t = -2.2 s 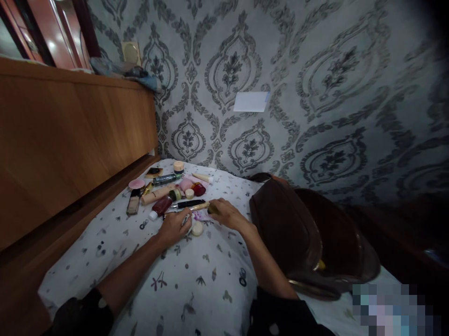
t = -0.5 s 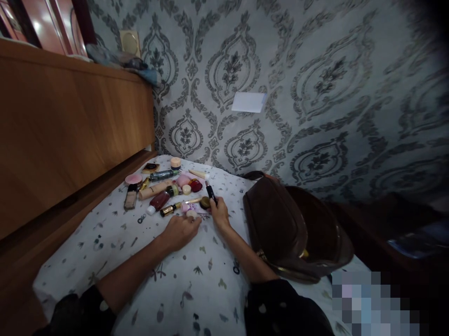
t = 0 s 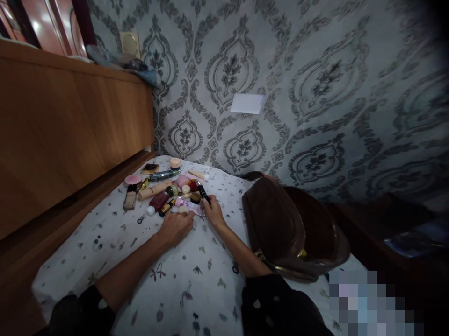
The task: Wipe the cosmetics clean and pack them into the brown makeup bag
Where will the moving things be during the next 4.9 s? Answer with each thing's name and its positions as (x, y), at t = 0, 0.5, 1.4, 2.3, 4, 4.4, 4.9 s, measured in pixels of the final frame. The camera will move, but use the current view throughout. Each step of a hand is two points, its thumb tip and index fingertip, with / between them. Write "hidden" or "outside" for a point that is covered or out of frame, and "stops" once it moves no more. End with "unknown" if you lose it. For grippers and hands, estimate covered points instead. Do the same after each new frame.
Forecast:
black cosmetic tube with silver tip: (203, 193) (205, 196) (212, 250) (212, 239) hidden (223, 259) (232, 250)
white wipe: hidden hidden (197, 228) (194, 233) (209, 233) (206, 232) (214, 265)
left hand: (190, 220)/(191, 219) (190, 220)/(191, 219) (199, 222)/(203, 221) (201, 213)/(197, 214) (208, 234)/(212, 228) (207, 231)/(210, 225) (217, 263)/(226, 260)
right hand: (204, 199)/(203, 200) (203, 197)/(204, 200) (209, 243)/(204, 241) (208, 245)/(206, 232) unknown

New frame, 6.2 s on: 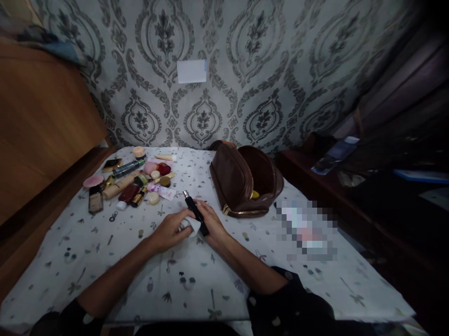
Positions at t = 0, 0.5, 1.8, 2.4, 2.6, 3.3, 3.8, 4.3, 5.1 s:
black cosmetic tube with silver tip: (196, 213) (192, 221) (197, 216) (195, 216) (193, 220) (215, 232) (245, 229) (283, 219) (255, 135)
white wipe: (190, 225) (175, 204) (187, 220) (177, 208) (170, 207) (183, 227) (204, 238) (219, 227) (258, 214)
left hand: (189, 227)/(195, 221) (177, 206)/(176, 200) (185, 221)/(189, 216) (179, 211)/(181, 201) (174, 206)/(178, 192) (185, 218)/(187, 216) (207, 227)/(204, 229) (226, 212)/(220, 216) (257, 210)/(264, 199)
right hand: (195, 201)/(192, 201) (188, 208)/(186, 204) (193, 203)/(190, 201) (191, 203)/(188, 203) (189, 207)/(184, 210) (215, 222)/(208, 225) (261, 225)/(255, 221) (308, 219)/(292, 209) (256, 136)/(250, 136)

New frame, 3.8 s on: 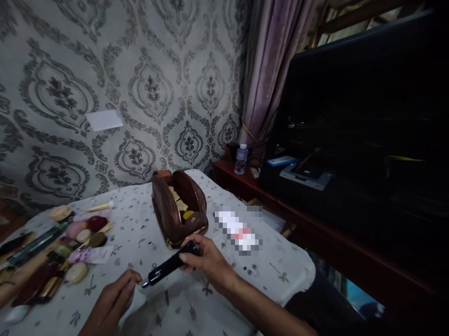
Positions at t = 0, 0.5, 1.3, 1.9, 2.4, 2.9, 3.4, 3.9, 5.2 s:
black cosmetic tube with silver tip: (168, 266) (191, 240) (169, 165) hidden hidden hidden hidden hidden hidden
white wipe: (136, 299) (148, 275) (184, 239) hidden hidden hidden (130, 256) stops
left hand: (136, 282)/(139, 284) (152, 253)/(153, 258) (183, 235)/(188, 221) (182, 235)/(188, 220) (181, 239)/(188, 219) (145, 251)/(146, 247) (129, 259)/(130, 257) stops
right hand: (177, 255)/(182, 248) (207, 231)/(200, 226) (169, 166)/(166, 167) (171, 183)/(164, 180) (171, 183)/(168, 183) (155, 183)/(161, 190) (125, 251)/(135, 257) stops

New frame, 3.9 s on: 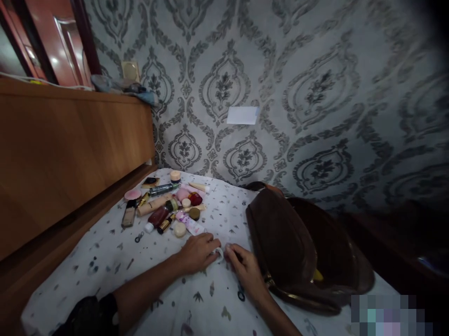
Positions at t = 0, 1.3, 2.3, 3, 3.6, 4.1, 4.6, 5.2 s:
white wipe: (219, 255) (218, 253) (218, 255) (210, 239) (203, 258) (207, 263) (196, 254) (193, 257)
cream tube with white cap: (199, 187) (199, 187) (200, 185) (212, 210) (212, 269) stops
left hand: (217, 253)/(217, 250) (216, 253)/(216, 249) (217, 254)/(217, 250) (210, 238)/(214, 234) (205, 253)/(208, 245) (209, 257)/(210, 253) (197, 251)/(200, 245) (186, 259)/(199, 248)
right hand: (226, 246)/(229, 261) (221, 244)/(226, 258) (205, 191)/(205, 187) (219, 218)/(218, 224) (217, 282)/(217, 264) (217, 282)/(217, 268) (217, 281)/(217, 265) (218, 276)/(218, 267)

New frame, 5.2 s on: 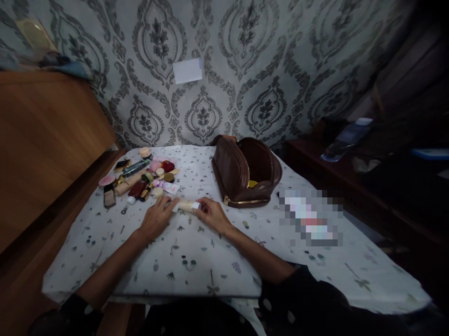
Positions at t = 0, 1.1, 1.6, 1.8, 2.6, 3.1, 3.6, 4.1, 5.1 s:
white wipe: (175, 206) (163, 203) (181, 215) (187, 215) (182, 213) (164, 213) (173, 214) (169, 227) (156, 226)
cream tube with white cap: (188, 205) (180, 207) (186, 213) (191, 213) (188, 212) (180, 217) (186, 218) (182, 225) (172, 234)
left hand: (169, 209)/(178, 199) (161, 203)/(166, 197) (175, 215)/(182, 208) (182, 215)/(188, 207) (178, 212)/(183, 204) (163, 211)/(165, 207) (172, 212)/(173, 205) (169, 226)/(172, 220) (164, 223)/(159, 229)
right hand: (193, 210)/(194, 205) (193, 216)/(190, 203) (190, 217)/(190, 205) (190, 218)/(189, 207) (188, 218)/(188, 207) (187, 223)/(189, 211) (186, 223)/(188, 211) (186, 231)/(185, 216) (186, 234)/(181, 222)

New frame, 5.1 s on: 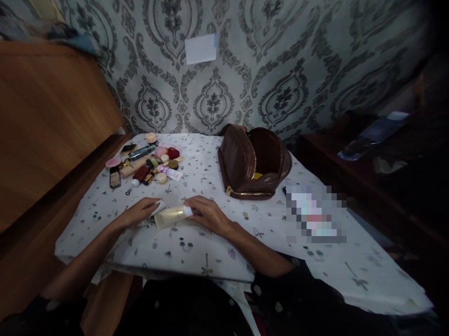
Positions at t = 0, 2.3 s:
white wipe: (157, 208) (202, 188)
cream tube with white cap: (172, 216) (256, 170)
left hand: (165, 205)/(161, 211) (220, 180)/(215, 177)
right hand: (186, 218)/(182, 206) (275, 168)/(264, 167)

